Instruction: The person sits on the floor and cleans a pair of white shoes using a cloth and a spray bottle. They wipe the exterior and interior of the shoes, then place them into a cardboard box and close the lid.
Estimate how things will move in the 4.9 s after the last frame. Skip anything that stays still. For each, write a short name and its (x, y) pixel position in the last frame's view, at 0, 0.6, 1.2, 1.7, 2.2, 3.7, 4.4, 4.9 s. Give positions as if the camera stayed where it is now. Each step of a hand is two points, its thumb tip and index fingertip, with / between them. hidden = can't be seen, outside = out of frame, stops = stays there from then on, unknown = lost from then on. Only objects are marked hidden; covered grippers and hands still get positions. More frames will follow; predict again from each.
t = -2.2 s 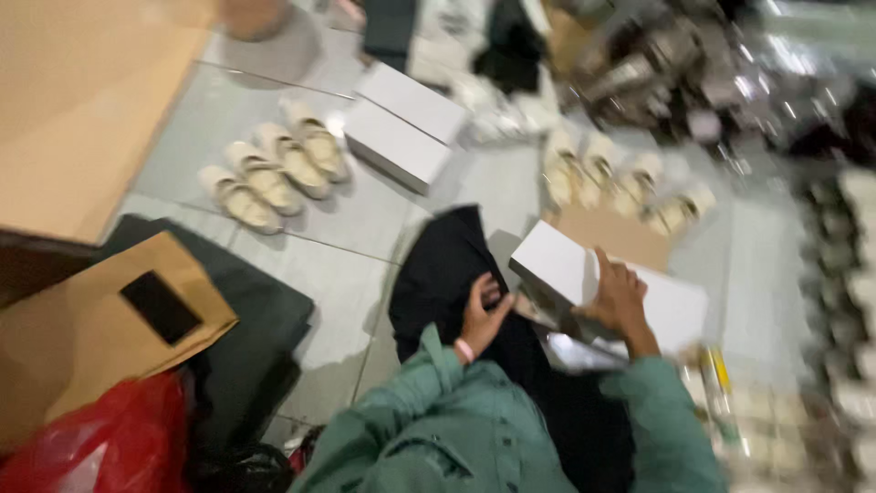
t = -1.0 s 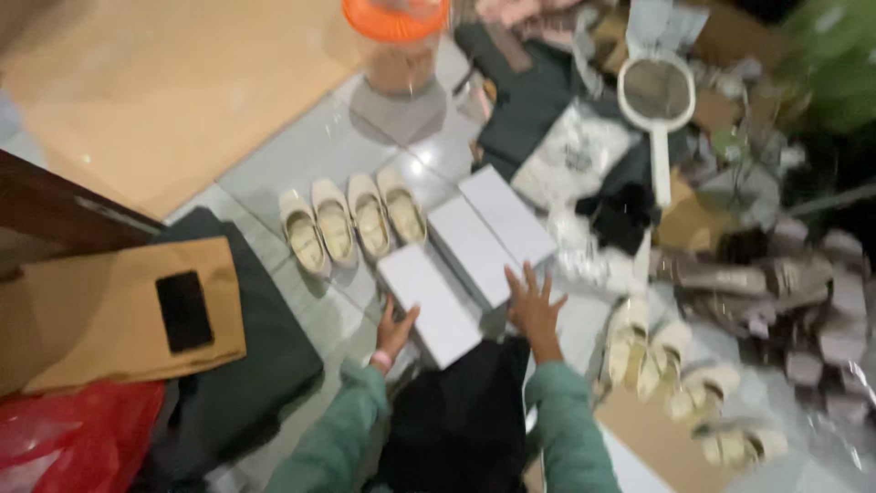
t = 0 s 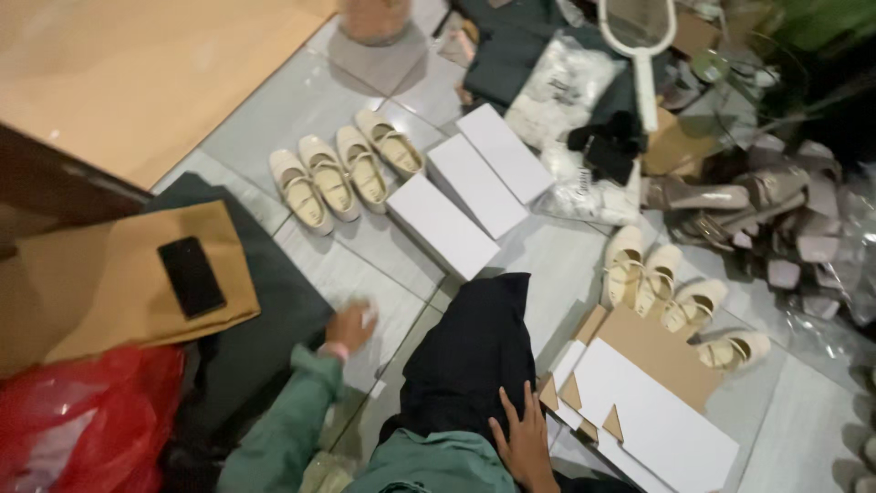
white shoe box with brown interior: (654, 415) (654, 415) (680, 426) (715, 461) (698, 474) (679, 463) (654, 440) (631, 374)
left hand: (380, 310)/(372, 298) (435, 164)/(425, 145) (574, 423)/(599, 437) (581, 425)/(601, 438) (596, 396)/(611, 366) (612, 416)/(612, 410) (603, 389)/(597, 376) (373, 294)/(366, 295)
right hand: (493, 419)/(504, 386) (536, 429)/(566, 407) (576, 464)/(595, 452) (602, 483)/(634, 471) (641, 469)/(651, 481) (673, 491)/(695, 486) outside (487, 280)/(499, 271)

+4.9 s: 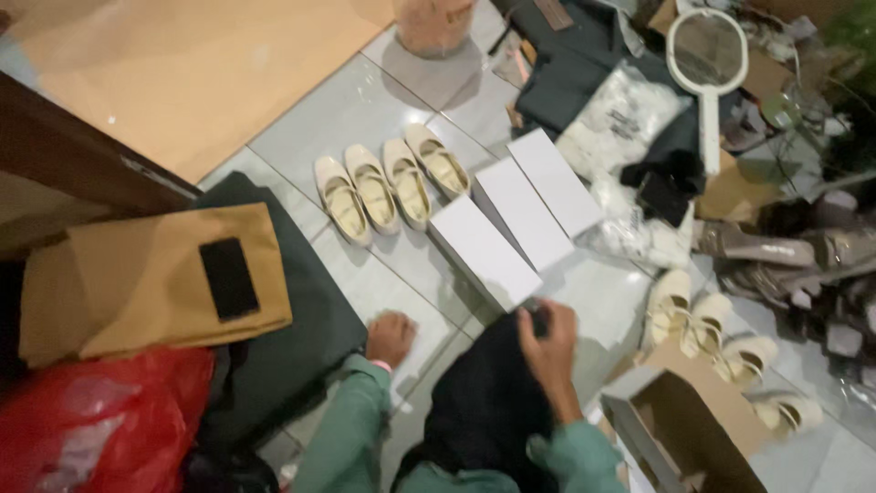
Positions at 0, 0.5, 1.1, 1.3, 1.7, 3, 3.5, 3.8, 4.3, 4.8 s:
cream Mary Jane shoe: (438, 162) (435, 145) (492, 224) (514, 388) (541, 442) outside outside outside (639, 448) (614, 417)
cream Mary Jane shoe: (407, 183) (405, 173) (457, 266) (497, 439) outside outside outside outside outside outside
left hand: (401, 314)/(393, 315) (414, 316)/(402, 317) (414, 309)/(402, 309) (410, 310)/(393, 310) (469, 351)/(472, 350) outside outside (617, 472)/outside (589, 449)/outside (564, 433)/outside
right hand: (526, 316)/(539, 308) (410, 173)/(428, 141) (497, 284)/(488, 279) (524, 417)/(513, 407) outside/(552, 469) outside outside/(561, 477) outside/(550, 480) outside (511, 491)/(546, 438)

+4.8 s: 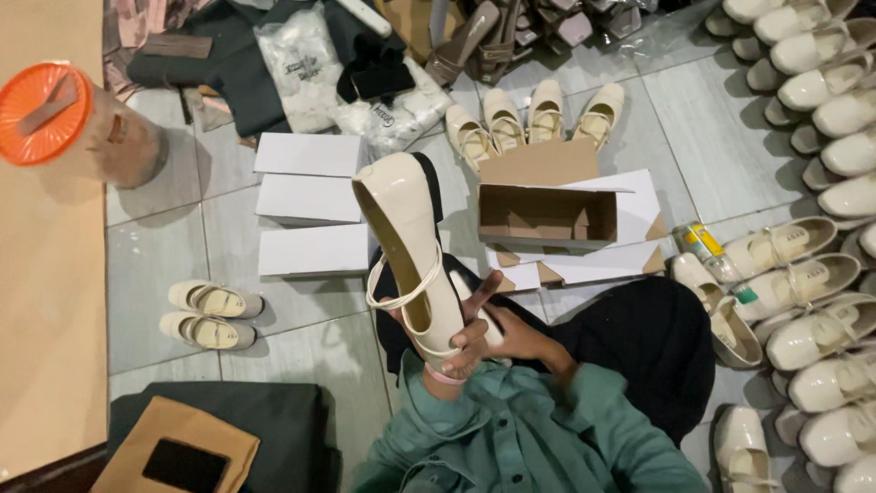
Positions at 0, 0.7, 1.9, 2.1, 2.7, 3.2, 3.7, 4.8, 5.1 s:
cream Mary Jane shoe: (411, 256) (417, 265) (448, 258) (450, 244) (456, 213) (509, 240) (510, 311) (520, 320) (552, 241)
cream Mary Jane shoe: (475, 312) (586, 243) (604, 256) (598, 258) (588, 276) (562, 367) (528, 353) (521, 341) (549, 264)
left hand: (385, 303)/(486, 273) (365, 305)/(427, 263) (388, 291)/(451, 268) (388, 282)/(452, 260) (388, 267)/(452, 232) (474, 318)/(475, 247) (473, 359)/(491, 312) (475, 360)/(475, 295) (488, 276)/(491, 225)
right hand: (479, 358)/(473, 301) (593, 324)/(603, 215) (643, 270)/(567, 254) (639, 271)/(564, 257) (627, 281)/(552, 270) (580, 337)/(533, 350) (606, 341)/(601, 307) (566, 359)/(564, 300) (602, 281)/(610, 227)

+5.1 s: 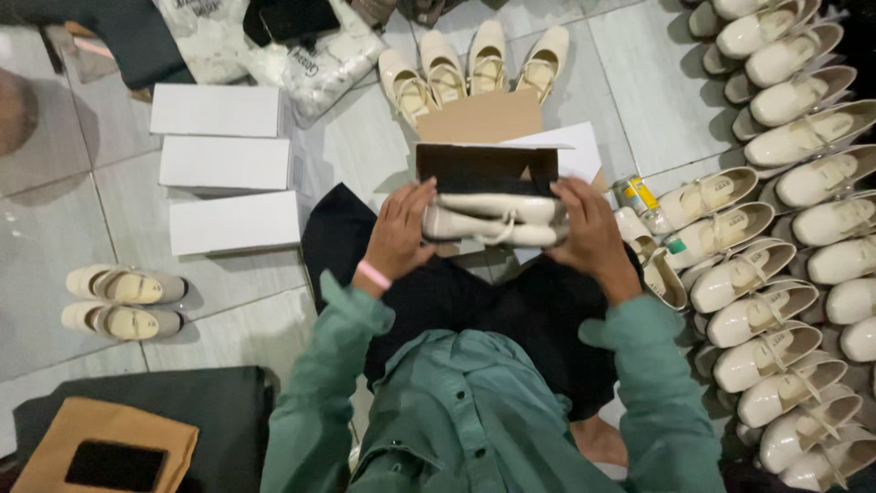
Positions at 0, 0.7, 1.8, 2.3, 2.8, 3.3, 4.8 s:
white shoe box with brown interior: (487, 167) (487, 167) (481, 166) (474, 187) (470, 184) (480, 219) (490, 192)
cream Mary Jane shoe: (495, 204) (500, 143) (488, 143) (478, 168) (472, 166) (484, 205) (493, 180)
cream Mary Jane shoe: (493, 230) (499, 168) (497, 158) (481, 180) (476, 179) (497, 219) (509, 178)
left hand: (431, 244)/(430, 191) (430, 190)/(439, 147) (436, 211)/(422, 149) (432, 222)/(420, 168) (432, 217)/(412, 169) (395, 159)/(408, 160) (425, 194)/(417, 167)
right hand: (546, 242)/(554, 188) (540, 199)/(556, 133) (530, 195)/(536, 138) (527, 212)/(526, 149) (516, 203)/(527, 154) (578, 204)/(559, 177) (575, 196)/(573, 174)

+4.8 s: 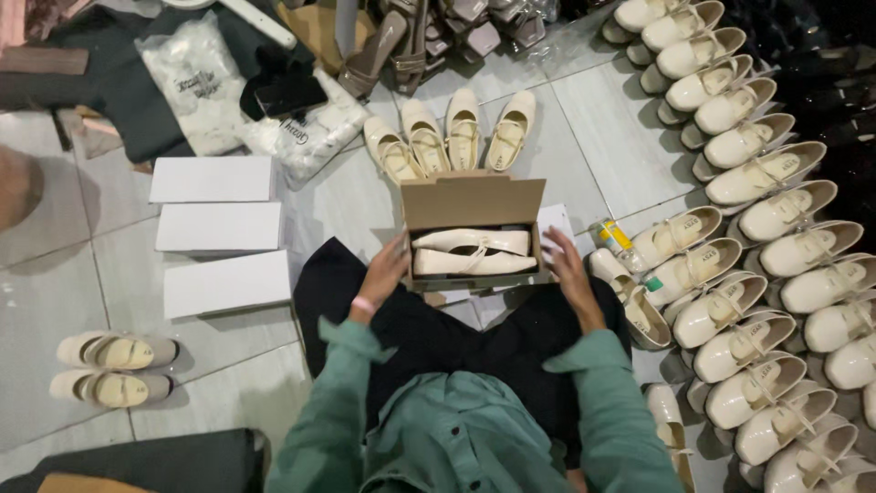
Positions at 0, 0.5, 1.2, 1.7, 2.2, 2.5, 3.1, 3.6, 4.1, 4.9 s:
white shoe box with brown interior: (474, 246) (473, 256) (466, 246) (453, 239) (458, 238) (458, 237) (464, 240) (436, 239) (214, 328) (228, 311)
cream Mary Jane shoe: (474, 263) (434, 274) (434, 274) (434, 274) hidden hidden hidden hidden hidden hidden
left hand: (411, 252)/(403, 226) (426, 278)/(408, 240) (433, 272)/(407, 234) (428, 268)/(392, 234) (447, 271)/(451, 260) (440, 277)/(449, 264) (440, 278)/(451, 265) (411, 297)/(395, 286) (206, 335)/(186, 351) (345, 276)/(341, 252)
right hand: (554, 248)/(551, 227) (532, 279)/(525, 239) (478, 244)/(490, 199) (447, 238)/(432, 213) (506, 266)/(469, 248) (516, 273)/(480, 254) (511, 273)/(490, 263) (468, 269)/(459, 204) (335, 355)/(323, 324) (434, 323)/(431, 308)

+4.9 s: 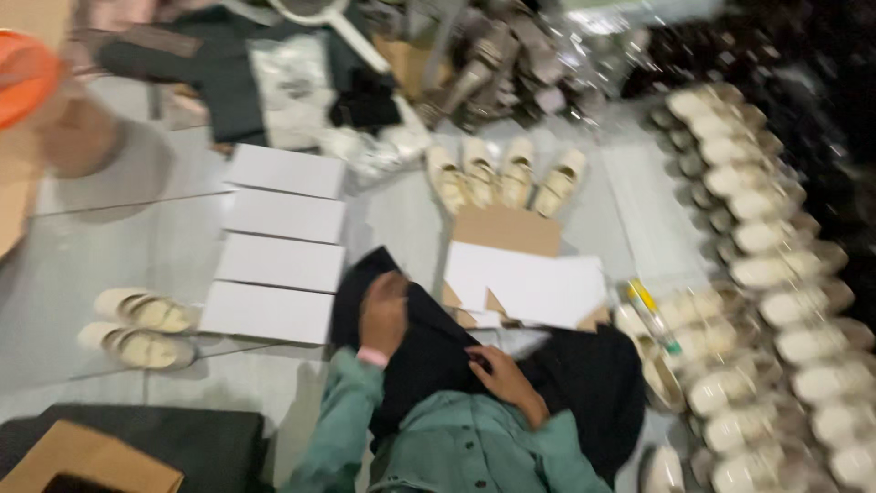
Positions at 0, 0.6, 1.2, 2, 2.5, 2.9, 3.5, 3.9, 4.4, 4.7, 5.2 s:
white shoe box with brown interior: (524, 285) (530, 286) (533, 292) (537, 294) (537, 299) (533, 292) (527, 268) (511, 264) stops
pair of cream Mary Jane shoes: (141, 329) (141, 329) (141, 329) (141, 329) (141, 329) (141, 329) (141, 329) (141, 329) (139, 314) (119, 308) (315, 328)
left hand: (399, 301)/(404, 278) (487, 322)/(512, 319) (491, 313)/(470, 259) (498, 295)/(512, 295) (515, 302)/(511, 276) (518, 291)/(509, 278) (476, 232)/(475, 243) (260, 374)/(243, 372) (281, 375)/(258, 366) (291, 369)/(270, 362) (281, 384)/(267, 380)
right hand: (472, 364)/(470, 349) (496, 366)/(494, 350) (542, 327)/(558, 319) (577, 321)/(580, 306) (604, 296)/(604, 285) (577, 298)/(594, 277) (559, 334)/(554, 307) (372, 329)/(367, 316) (165, 345)/(146, 324) (137, 330)/(134, 316) (337, 347)/(351, 328)

